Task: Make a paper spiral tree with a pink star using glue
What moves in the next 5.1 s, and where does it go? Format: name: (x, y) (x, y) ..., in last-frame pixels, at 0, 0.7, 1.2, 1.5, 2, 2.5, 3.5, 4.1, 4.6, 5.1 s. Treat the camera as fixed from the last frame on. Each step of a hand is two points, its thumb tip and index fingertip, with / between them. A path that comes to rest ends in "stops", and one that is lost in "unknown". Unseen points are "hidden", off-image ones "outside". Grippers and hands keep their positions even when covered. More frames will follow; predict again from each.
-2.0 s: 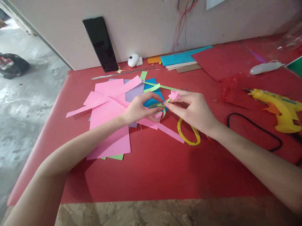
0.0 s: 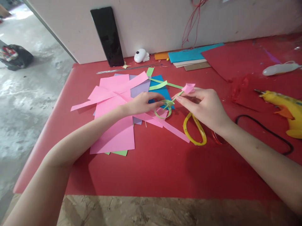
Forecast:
pink paper star on green stem: (181, 93) (182, 93) (206, 77) (221, 66) (198, 81) (204, 77) hidden (178, 107) (177, 112) (177, 112)
green paper spiral: (164, 109) (165, 115) (170, 119) (166, 99) (176, 113) (178, 113) (168, 95) (163, 90) (165, 86) (174, 93)
left hand: (164, 102)/(165, 104) (161, 105)/(164, 108) (162, 113)/(163, 116) (158, 105)/(161, 95) (160, 110)/(161, 102) (175, 117)/(190, 105) (168, 114)/(166, 117) (162, 107)/(162, 108) (168, 104)/(167, 106) (172, 111)/(166, 110)
right hand: (176, 98)/(177, 104) (176, 98)/(174, 102) (195, 83)/(190, 90) (204, 76)/(198, 83) (188, 86)/(188, 93) (190, 82)/(192, 93) unknown

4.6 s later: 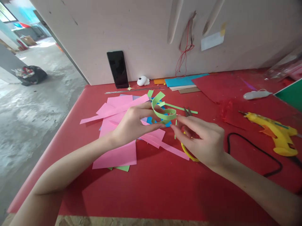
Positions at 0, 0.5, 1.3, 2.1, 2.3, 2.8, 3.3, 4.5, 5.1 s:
green paper spiral: (163, 110) (171, 115) (169, 111) (164, 118) (164, 120) (165, 122) (163, 130) (171, 124) (182, 119)
left hand: (166, 124)/(165, 125) (169, 129)/(164, 128) (165, 111)/(164, 122) (159, 110)/(155, 125) (157, 118)/(152, 129) (149, 115)/(153, 110) (157, 122)/(161, 126) (159, 120)/(163, 114) (155, 104)/(153, 120)
right hand: (174, 123)/(171, 126) (168, 128)/(173, 131) (166, 127)/(170, 126) (169, 122)/(168, 119) (171, 120)/(171, 120) (170, 120)/(172, 122) (168, 124)/(164, 117) (170, 129)/(180, 119) (179, 131)/(200, 126)

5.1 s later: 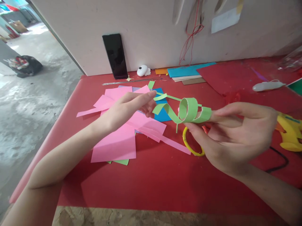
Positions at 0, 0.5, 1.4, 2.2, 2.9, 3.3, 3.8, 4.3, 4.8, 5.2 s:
pink paper star on green stem: (178, 124) (178, 124) (178, 124) (178, 124) (178, 124) (178, 124) (178, 124) (180, 118) (184, 116) (194, 100)
green paper spiral: (187, 111) (179, 114) (177, 118) (173, 115) (165, 108) (166, 117) (167, 117) (167, 120) (170, 124) (171, 126)
left hand: (157, 94)/(154, 112) (175, 112)/(170, 116) (175, 113)/(174, 120) (172, 109)/(168, 107) (160, 95)/(154, 98) (165, 102)/(160, 104) (163, 101)/(158, 103) (165, 104)/(160, 106) (169, 107)/(162, 108) (170, 108)/(163, 110)
right hand: (183, 124)/(211, 118) (174, 126)/(200, 108) (173, 123)/(182, 109) (173, 120)/(179, 108) (169, 119)/(174, 106) (167, 120)/(170, 114) (187, 107)/(187, 106) (177, 118)/(183, 124) (183, 117)/(189, 121) (190, 100)/(192, 104)

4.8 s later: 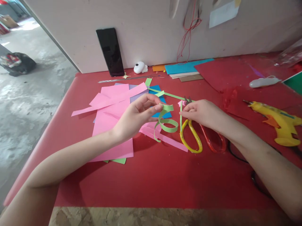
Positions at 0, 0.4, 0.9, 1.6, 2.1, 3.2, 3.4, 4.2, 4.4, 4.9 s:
pink paper star on green stem: (181, 113) (190, 95) (210, 89) (177, 107) (174, 107) (174, 115) (172, 116) (170, 117) (171, 117) (166, 112)
green paper spiral: (167, 122) (168, 123) (172, 133) (169, 131) (167, 131) (167, 135) (166, 137) (165, 137) (164, 137) (166, 135)
left hand: (166, 104)/(158, 106) (166, 105)/(160, 108) (174, 118)/(168, 119) (172, 116)/(167, 117) (174, 117)/(167, 118) (172, 117)/(168, 119) (172, 116)/(167, 118) (172, 117)/(166, 118) (172, 117)/(166, 118) (171, 111)/(163, 113)
right hand: (180, 114)/(186, 119) (187, 97)/(189, 101) (198, 96)/(200, 99) (175, 113)/(174, 117) (173, 113)/(175, 117) (176, 110)/(177, 105) (173, 113)/(174, 108) (173, 114)/(173, 108) (173, 112)/(173, 108) (167, 118)/(168, 113)

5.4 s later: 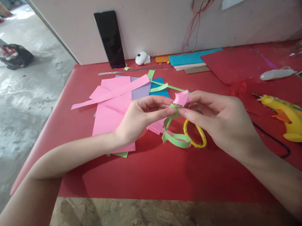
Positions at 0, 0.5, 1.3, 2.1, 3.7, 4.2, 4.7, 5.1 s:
pink paper star on green stem: (178, 104) (179, 105) (177, 105) (174, 106) (174, 110) (175, 112) (244, 78) (232, 84)
green paper spiral: (175, 131) (172, 129) (171, 128) (163, 128) (159, 130) (162, 131) (216, 105) (218, 101)
yellow hot glue gun: (289, 112) (289, 112) (289, 112) (289, 112) outside outside outside outside
small creased red paper sheet: (244, 90) (244, 90) (244, 90) hidden (289, 69) (262, 62) (233, 94) (233, 94)
left hand: (177, 108)/(173, 103) (180, 111)/(176, 105) (178, 110)/(175, 110) (172, 109)/(169, 112) (174, 111)/(167, 113) (174, 114)/(167, 116) (235, 81)/(232, 84) (231, 85)/(227, 85)
right hand: (175, 109)/(178, 110) (173, 110)/(176, 110) (172, 110)/(177, 112) (194, 95)/(186, 95) outside (278, 101)/(283, 93) unknown

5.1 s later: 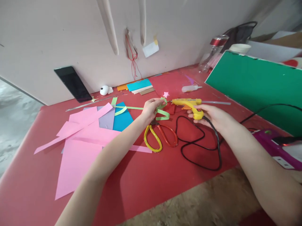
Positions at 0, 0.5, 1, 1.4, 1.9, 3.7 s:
pink paper star on green stem: (165, 99) (168, 99) (152, 119) (149, 128) (158, 132) (144, 108)
green paper spiral: (162, 112) (164, 112) (144, 135) (141, 144) (148, 147) (142, 132)
yellow hot glue gun: (205, 95) (211, 95) (220, 87) (228, 81) (172, 112) (203, 104)
left hand: (165, 100)/(162, 101) (168, 99)/(165, 101) (153, 120)/(148, 121) (149, 128)/(144, 129) (159, 134)/(152, 134) (144, 116)/(137, 119)

